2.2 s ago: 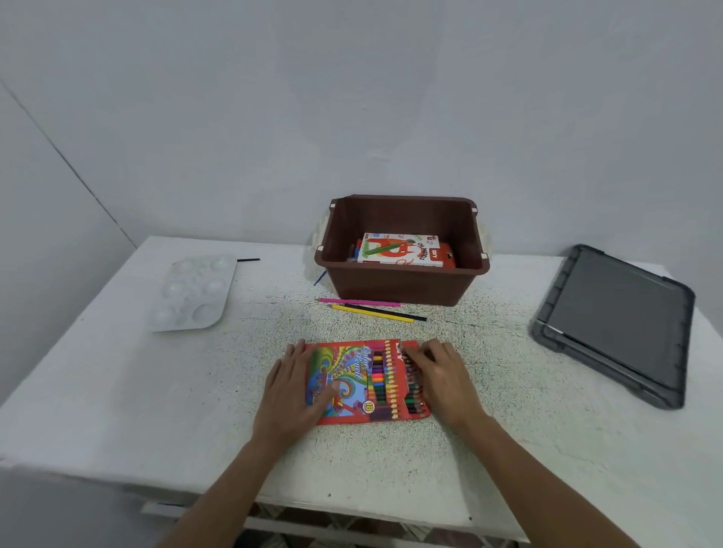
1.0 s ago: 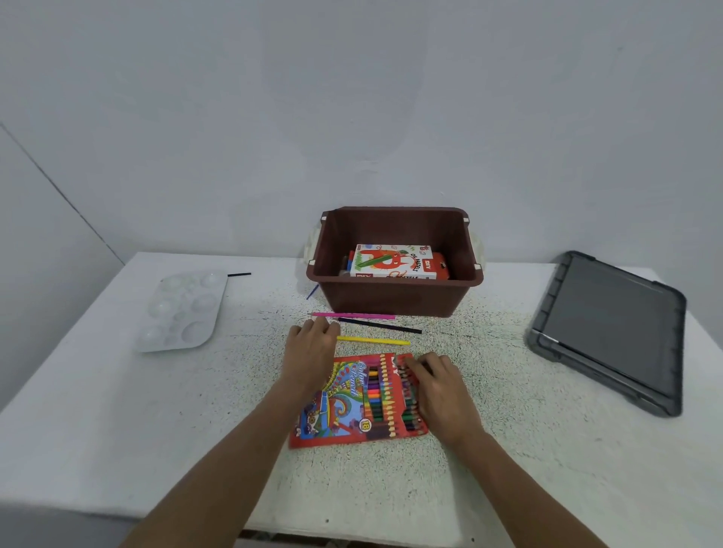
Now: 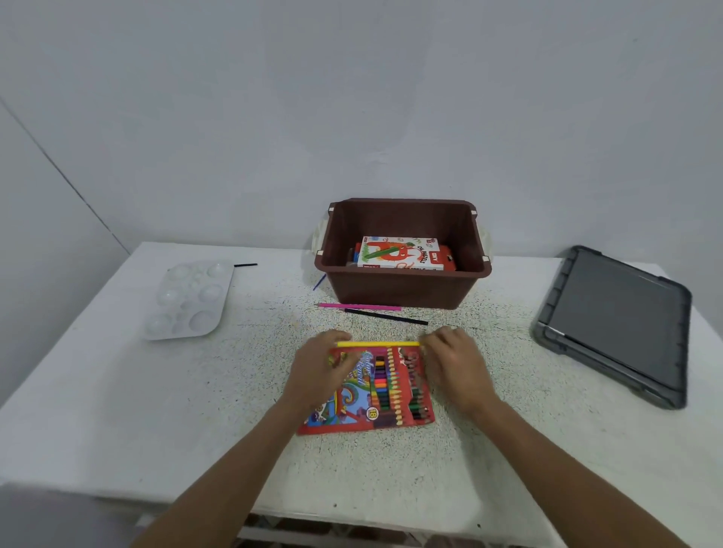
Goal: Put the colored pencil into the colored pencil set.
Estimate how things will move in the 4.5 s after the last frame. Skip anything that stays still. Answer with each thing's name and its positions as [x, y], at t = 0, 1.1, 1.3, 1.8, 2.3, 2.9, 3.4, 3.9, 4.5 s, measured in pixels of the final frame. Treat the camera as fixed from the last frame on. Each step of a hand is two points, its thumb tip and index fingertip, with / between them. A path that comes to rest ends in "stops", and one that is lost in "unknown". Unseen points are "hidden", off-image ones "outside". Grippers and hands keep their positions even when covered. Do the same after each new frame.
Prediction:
black colored pencil: [384, 316] [384, 316] [384, 316] [388, 317] [387, 338] [333, 312] [376, 342] [437, 344] hidden
left hand: [363, 353]/[352, 341] [333, 374]/[320, 351] [330, 369]/[320, 351] [343, 337]/[358, 318] [349, 339]/[357, 332] [353, 324]/[349, 319] [366, 353]/[361, 345] [324, 378]/[315, 352] [325, 380]/[314, 353]
right hand: [417, 358]/[418, 344] [402, 385]/[408, 353] [407, 385]/[410, 350] [405, 385]/[409, 350] [402, 387]/[410, 350] [412, 350]/[408, 336] [413, 358]/[411, 344] [498, 360]/[487, 341] [417, 382]/[412, 346]

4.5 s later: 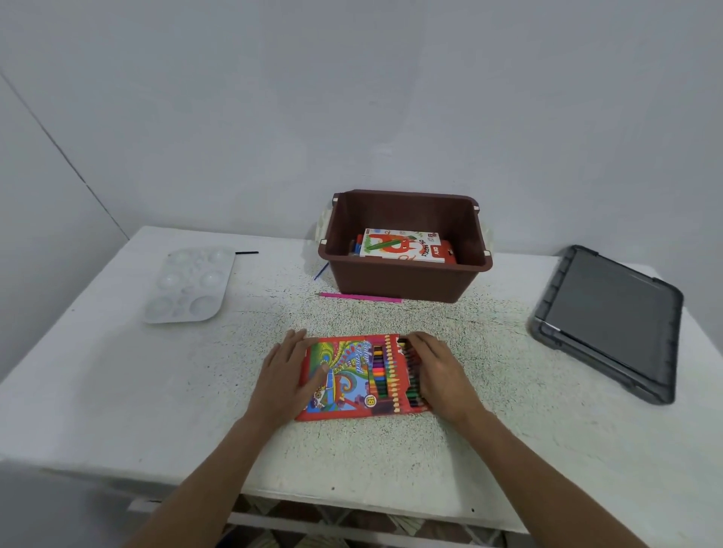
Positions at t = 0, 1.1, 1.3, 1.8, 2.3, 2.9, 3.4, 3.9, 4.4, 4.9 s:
pink colored pencil: [360, 297] [362, 309] [359, 318] [345, 302] [382, 330] [452, 329] [436, 327] [441, 330] [407, 337] hidden
left hand: [325, 367]/[314, 341] [324, 322]/[327, 304] [333, 322]/[330, 308] [366, 317]/[363, 312] [355, 342]/[345, 334] [330, 365]/[315, 338] stops
right hand: [416, 372]/[412, 337] [417, 363]/[413, 337] [413, 366]/[412, 338] [400, 340]/[399, 319] [428, 352]/[426, 335] [514, 337]/[501, 321] [499, 337]/[482, 319] [502, 337]/[487, 319] [422, 361]/[417, 337] [412, 360]/[406, 337]

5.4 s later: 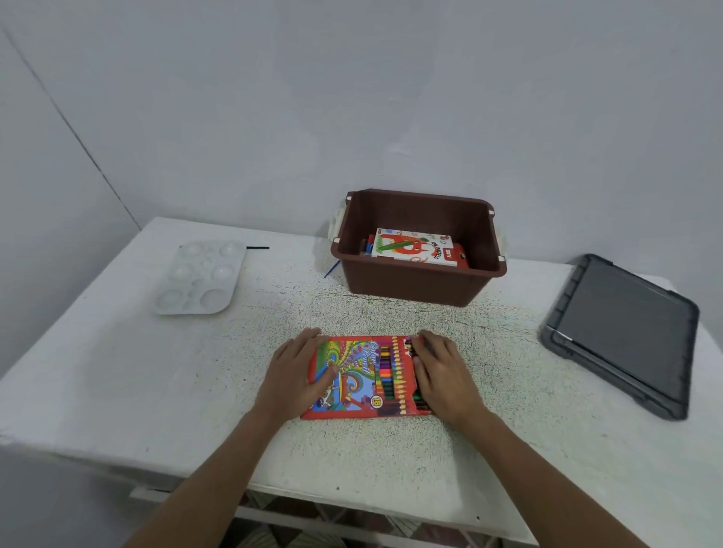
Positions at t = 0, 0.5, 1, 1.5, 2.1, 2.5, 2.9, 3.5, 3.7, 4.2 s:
left hand: [339, 366]/[325, 338] [348, 384]/[340, 340] [350, 386]/[341, 339] [351, 388]/[342, 339] [350, 388]/[341, 338] [350, 389]/[341, 339] [350, 388]/[340, 340] [352, 395]/[341, 340] stops
right hand: [418, 354]/[416, 339] [412, 364]/[423, 339] [388, 373]/[415, 331] [387, 376]/[417, 332] [387, 397]/[424, 344] [384, 418]/[422, 363] [390, 423]/[425, 370] [380, 420]/[419, 366] [389, 408]/[425, 350] [385, 376]/[418, 331]

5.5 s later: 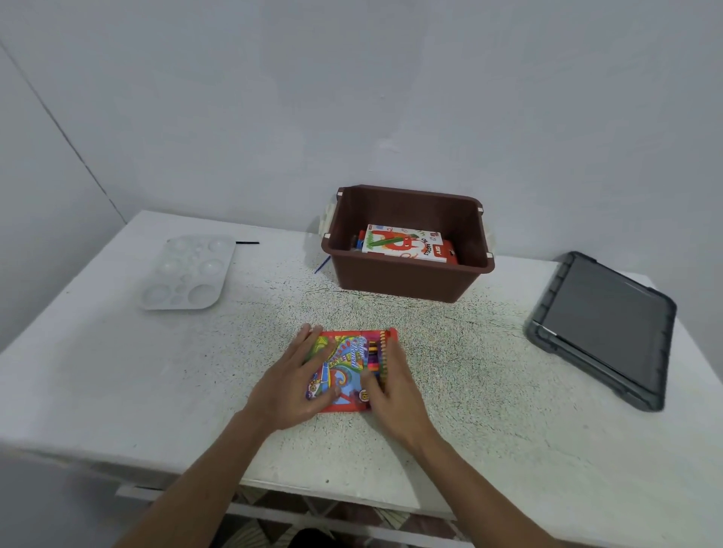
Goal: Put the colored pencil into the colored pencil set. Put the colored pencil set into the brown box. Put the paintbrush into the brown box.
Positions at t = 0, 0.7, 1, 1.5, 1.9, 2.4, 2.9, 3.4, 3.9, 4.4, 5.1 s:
red colored pencil set: [355, 371] [350, 370] [367, 340] [409, 218] [409, 237] [403, 246] [406, 238] stops
black paintbrush with white tip: [583, 353] [583, 353] [583, 353] [583, 353] [583, 353] [583, 353] [583, 353] [583, 353] [580, 345] [594, 333] [485, 320]
left hand: [340, 384]/[334, 334] [312, 359]/[300, 346] [316, 314]/[314, 303] [350, 189]/[353, 187] [381, 209]/[375, 210] [388, 234]/[373, 239] [386, 214]/[382, 223] [419, 232]/[420, 236] [516, 317]/[520, 307] [503, 330]/[502, 310] [342, 288]/[342, 286]
right hand: [359, 365]/[389, 332] [383, 362]/[398, 331] [399, 332]/[413, 300] [434, 189]/[449, 173] [426, 214]/[436, 205] [428, 228]/[431, 230] [431, 210]/[432, 216] [491, 244]/[485, 238] [584, 350]/[583, 345] [588, 344]/[591, 346] [490, 314]/[480, 314]

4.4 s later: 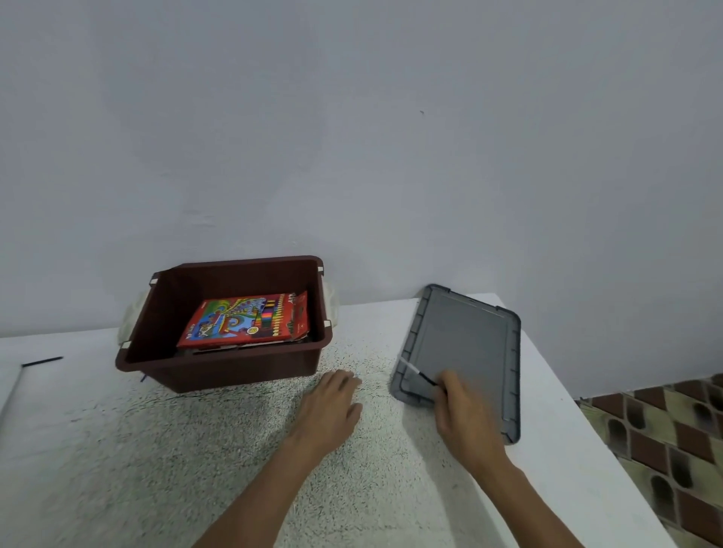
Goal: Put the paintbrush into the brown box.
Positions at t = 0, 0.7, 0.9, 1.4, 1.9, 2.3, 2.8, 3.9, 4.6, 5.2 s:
black paintbrush with white tip: [438, 385] [302, 425] [251, 446] [139, 535] [102, 492] [71, 471] [64, 471] [52, 461] [48, 486] [117, 522]
blue paintbrush: [143, 377] [143, 377] [145, 371] [156, 357] [99, 409] [111, 444] [101, 460] [92, 454] [95, 467] [151, 500]
black paintbrush with white tip: [31, 364] [31, 364] [31, 364] [31, 364] [31, 364] [31, 364] [31, 364] [24, 331] [41, 469] [117, 526]
left hand: [362, 398]/[361, 372] [168, 399]/[169, 396] [135, 389]/[138, 384] [121, 379]/[125, 376] [62, 477]/[61, 482] [56, 539]/[55, 538] [24, 414]/[24, 417] [23, 335]/[28, 327] [43, 402]/[46, 382] [95, 435]/[111, 420]
right hand: [440, 394]/[440, 398] [317, 408]/[304, 412] [270, 425]/[257, 432] [176, 491]/[158, 498] [124, 462]/[101, 471] [95, 442]/[72, 441] [80, 449]/[62, 453] [71, 437]/[55, 436] [70, 458]/[44, 458] [128, 484]/[101, 486]

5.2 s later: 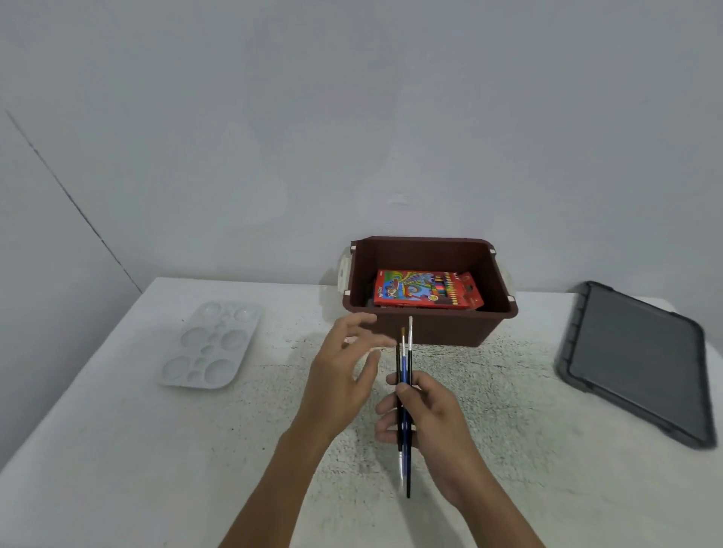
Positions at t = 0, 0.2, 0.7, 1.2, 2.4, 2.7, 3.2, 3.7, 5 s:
brown plastic box: [428, 292] [428, 292] [428, 292] [428, 292] [428, 292] [428, 292] [420, 308] [418, 367] [413, 372]
black paintbrush with white tip: [410, 407] [442, 407] [490, 411] [505, 395] [440, 380] [455, 298] [455, 316] [434, 357] hidden
blue paintbrush: [404, 404] [436, 405] [483, 407] [499, 390] [431, 378] [447, 299] [438, 317] [427, 358] hidden
black paintbrush with white tip: [399, 412] [432, 419] [483, 425] [480, 385] [432, 370] [451, 297] [446, 314] [429, 354] hidden
left hand: [373, 346]/[389, 336] [409, 379]/[424, 374] [474, 420]/[476, 415] [471, 362]/[473, 352] [436, 340]/[433, 336] [398, 306]/[397, 290] [392, 321]/[381, 334] [398, 342]/[397, 306] [399, 327]/[401, 322]
right hand: [400, 385]/[382, 383] [427, 383]/[410, 383] [476, 382]/[459, 381] [493, 377]/[475, 377] [430, 366]/[408, 352] [449, 317]/[443, 315] [458, 328]/[445, 295] [442, 365]/[426, 364] [424, 346]/[419, 324]

